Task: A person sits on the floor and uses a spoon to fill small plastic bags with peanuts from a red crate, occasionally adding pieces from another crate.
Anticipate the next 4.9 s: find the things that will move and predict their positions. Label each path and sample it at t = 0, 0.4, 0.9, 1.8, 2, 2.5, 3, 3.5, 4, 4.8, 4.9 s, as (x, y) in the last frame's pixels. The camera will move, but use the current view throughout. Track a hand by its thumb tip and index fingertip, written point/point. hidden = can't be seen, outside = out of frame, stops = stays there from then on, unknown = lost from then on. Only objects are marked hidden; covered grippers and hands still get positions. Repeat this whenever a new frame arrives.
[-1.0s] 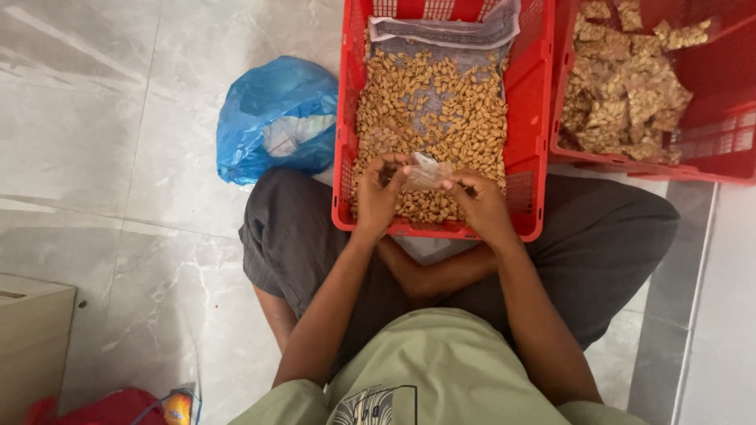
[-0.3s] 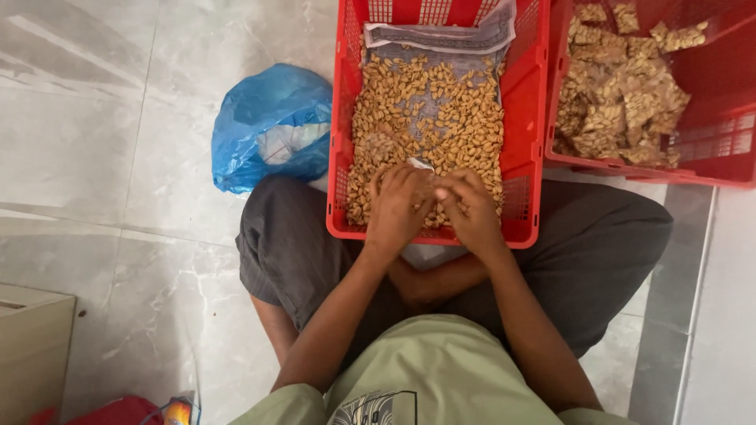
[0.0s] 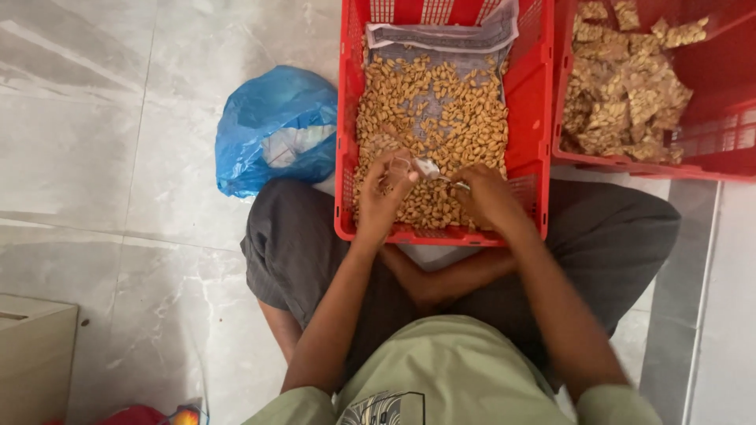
metal spoon: (442, 177) (434, 169) (477, 164) (463, 154) (454, 163) (469, 144) (450, 202) (462, 158) (441, 158) (443, 202) (447, 187)
right hand: (459, 192)/(455, 180) (466, 181)/(470, 172) (500, 143)/(506, 147) (496, 158)/(500, 146) (479, 160)/(485, 152) (501, 143)/(507, 137) (466, 205)/(459, 198) (499, 167)/(494, 159) (484, 166)/(480, 160) (471, 207)/(461, 201) (484, 197)/(473, 188)

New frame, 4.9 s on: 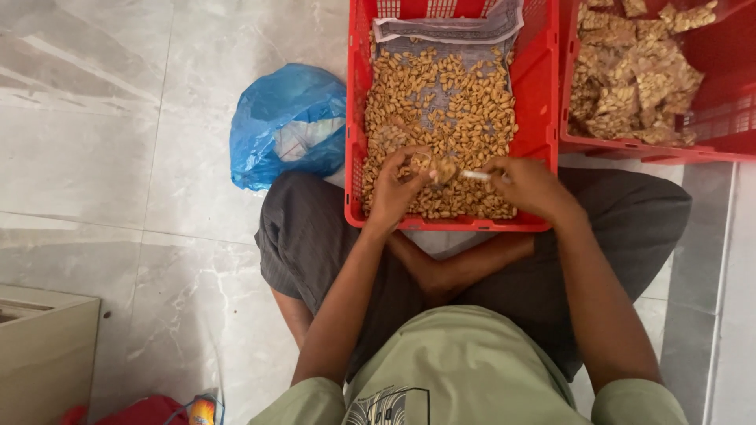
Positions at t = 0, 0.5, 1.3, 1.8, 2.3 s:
small clear plastic bag: (417, 165) (418, 164) (427, 171) stops
metal spoon: (462, 174) (462, 131) (490, 171) (504, 192) (504, 192)
left hand: (435, 167)/(427, 147) (435, 170)/(421, 147) (422, 164)/(429, 152) (432, 171)/(427, 157) (424, 176)/(425, 164)
right hand: (501, 183)/(489, 175) (504, 149)/(494, 138) (432, 170)/(432, 152) (431, 171)/(428, 161) (437, 177)/(430, 162)

